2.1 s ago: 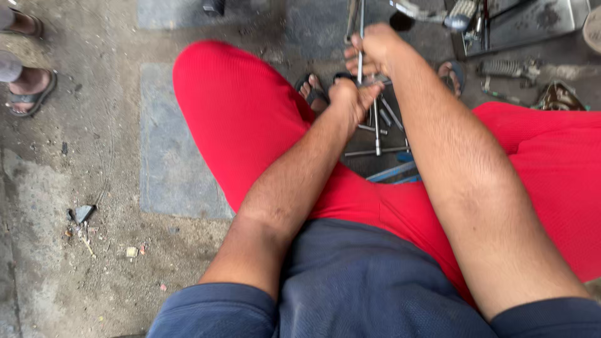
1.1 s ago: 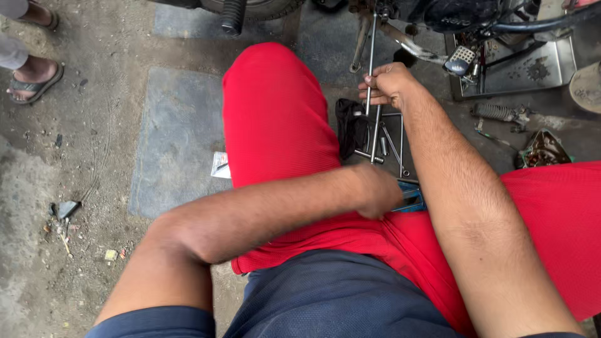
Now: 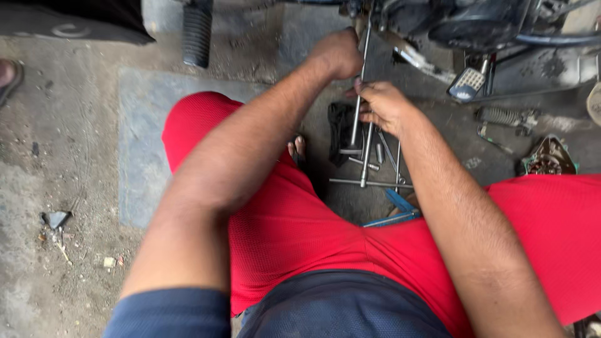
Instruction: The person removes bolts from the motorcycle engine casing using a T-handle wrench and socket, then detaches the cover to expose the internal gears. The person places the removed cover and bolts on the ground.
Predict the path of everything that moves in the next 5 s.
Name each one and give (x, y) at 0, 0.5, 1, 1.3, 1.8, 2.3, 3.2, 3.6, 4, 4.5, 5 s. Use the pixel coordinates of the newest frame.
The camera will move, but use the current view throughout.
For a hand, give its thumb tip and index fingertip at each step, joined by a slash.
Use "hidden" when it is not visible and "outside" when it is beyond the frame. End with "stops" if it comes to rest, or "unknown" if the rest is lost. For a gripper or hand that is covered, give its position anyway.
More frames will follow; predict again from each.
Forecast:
long steel T-handle socket wrench: (362, 80) (355, 86) (343, 88) (346, 90) (350, 89) (377, 97) (392, 100) (390, 94) (379, 94) (379, 88) (382, 90)
left hand: (358, 59)/(354, 42) (361, 27)/(363, 22) (359, 39)/(359, 16) (361, 38)/(357, 16) (360, 36)/(357, 18) (365, 25)/(366, 28) (392, 22)/(396, 22) (391, 25)/(396, 28) (398, 38)/(393, 49) (359, 151)/(355, 133) (366, 151)/(361, 142)
right hand: (351, 89)/(349, 94) (342, 91)/(336, 93) (340, 86)/(332, 90) (338, 88)/(334, 97) (345, 89)/(338, 100) (373, 101)/(363, 106) (390, 105)/(378, 107) (391, 96)/(378, 101) (375, 92)/(367, 93) (365, 121)/(358, 123) (369, 145)/(372, 150)

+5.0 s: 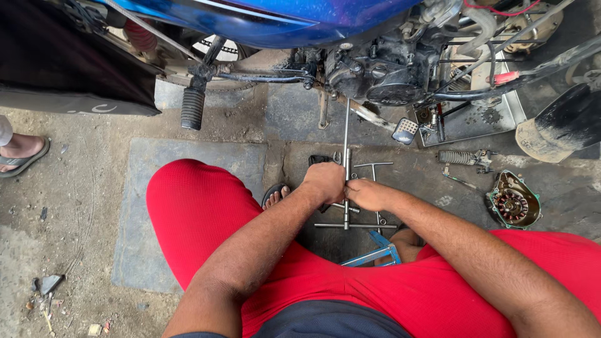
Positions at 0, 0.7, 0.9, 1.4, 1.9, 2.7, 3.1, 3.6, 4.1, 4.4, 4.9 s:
long steel T-handle socket wrench: (347, 143) (339, 145) (342, 146) (345, 144) (341, 145) (342, 151) (339, 150) (343, 152) (360, 151) (368, 154) (377, 152)
left hand: (338, 193)/(334, 186) (354, 180)/(366, 197) (368, 183)/(372, 210) (345, 122)/(339, 125) (354, 115)/(345, 101) (352, 112)/(345, 102) (349, 113)/(341, 103) (349, 108)/(339, 102) (343, 99)/(345, 95) (344, 97)/(345, 91) (371, 98)/(372, 98)
right hand: (343, 190)/(348, 195) (333, 163)/(348, 172) (342, 152)/(333, 159) (337, 152)/(335, 159) (338, 149)/(334, 157) (333, 159)/(334, 161) (330, 159)/(333, 164) (332, 151)/(331, 160) (360, 159)/(355, 160) (363, 165)/(359, 166) (372, 159)/(368, 161)

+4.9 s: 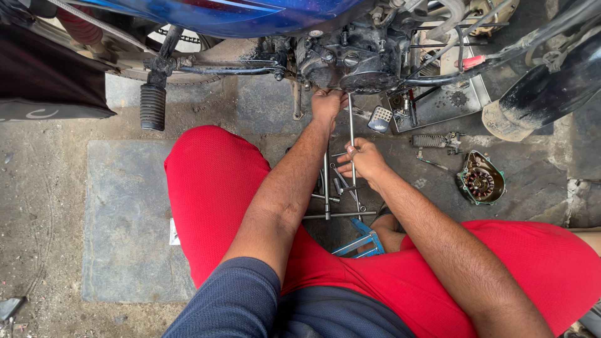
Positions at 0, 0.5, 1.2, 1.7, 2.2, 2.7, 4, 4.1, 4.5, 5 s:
long steel T-handle socket wrench: (352, 139) (344, 137) (342, 135) (342, 138) (338, 136) (343, 138) (335, 146) stops
left hand: (343, 85)/(344, 84) (345, 90)/(349, 91) (364, 146)/(337, 143) (335, 187)/(332, 173) (353, 174)/(355, 181) (347, 187)/(354, 200) (339, 100)/(340, 98) (340, 99)/(340, 99) (343, 96)/(343, 96) (345, 97)/(349, 94)
right hand: (348, 146)/(344, 149) (341, 142)/(336, 141) (331, 173)/(333, 182) (335, 178)/(339, 173) (328, 163)/(344, 168) (339, 148)/(336, 149) (331, 152)/(327, 153) (332, 158)/(331, 157) (330, 160)/(331, 153) (332, 144)/(335, 144)

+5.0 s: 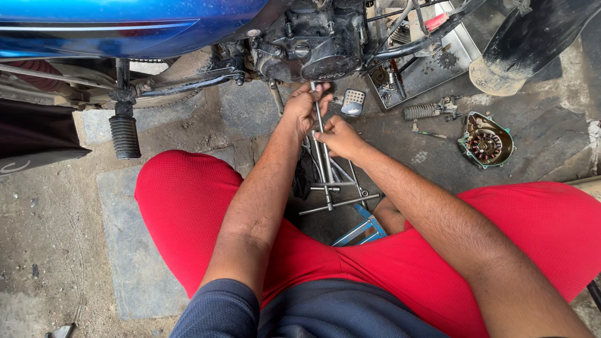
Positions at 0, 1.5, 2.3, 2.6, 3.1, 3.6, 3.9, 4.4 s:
long steel T-handle socket wrench: (322, 131) (329, 134) (323, 133) (325, 134) (325, 134) (332, 136) (325, 132) (352, 130)
left hand: (321, 84)/(324, 80) (319, 86)/(319, 82) (320, 84)/(317, 81) (321, 84)/(314, 81) (320, 83)/(318, 80) (326, 79)/(329, 69) stops
right hand: (317, 134)/(322, 134) (323, 144)/(319, 144) (318, 137)/(318, 143) (320, 142)/(323, 141) (315, 140)/(320, 142) (326, 136)/(319, 144) (317, 135)/(312, 142) (350, 150)/(347, 157)

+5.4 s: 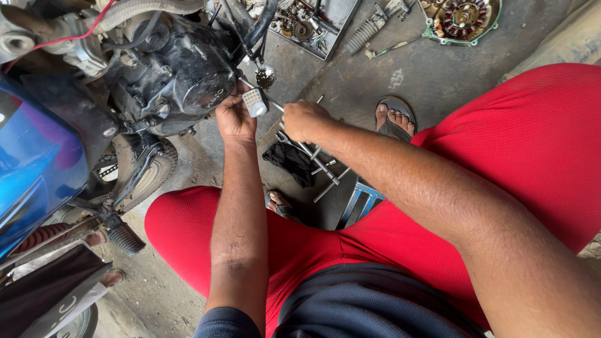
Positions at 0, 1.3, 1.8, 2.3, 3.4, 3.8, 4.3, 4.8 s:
long steel T-handle socket wrench: (282, 110) (308, 113) (299, 118) (281, 107) (277, 111) (281, 108) (282, 107) (290, 101)
left hand: (238, 95)/(232, 74) (249, 88)/(238, 69) (246, 90)/(236, 69) (248, 85)/(239, 69) (249, 82)/(240, 69) (251, 80)/(243, 70) (294, 125)/(294, 132) (314, 150)/(307, 144)
right hand: (291, 124)/(298, 123) (303, 116)/(309, 121) (304, 133)/(310, 138) (282, 113)/(283, 119) (276, 116)/(278, 123) (280, 113)/(279, 120) (283, 111)/(283, 116) (333, 134)/(338, 133)

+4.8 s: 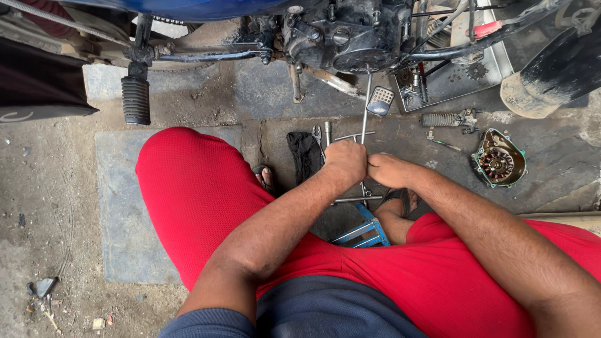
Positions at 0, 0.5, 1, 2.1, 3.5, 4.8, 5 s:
long steel T-handle socket wrench: (365, 118) (368, 117) (365, 117) (360, 131) (358, 121) (352, 126) (341, 151)
left hand: (361, 171)/(355, 161) (359, 169)/(354, 164) (389, 161)/(384, 174) (390, 106)/(368, 100) (386, 101)/(367, 81) (387, 100)/(371, 82) (378, 79)/(374, 81)
right hand: (368, 169)/(367, 170) (365, 163)/(370, 168) (356, 131)/(358, 144) (355, 139)/(348, 139) (350, 141)/(347, 139) (347, 137)/(342, 138) (331, 170)/(328, 173)

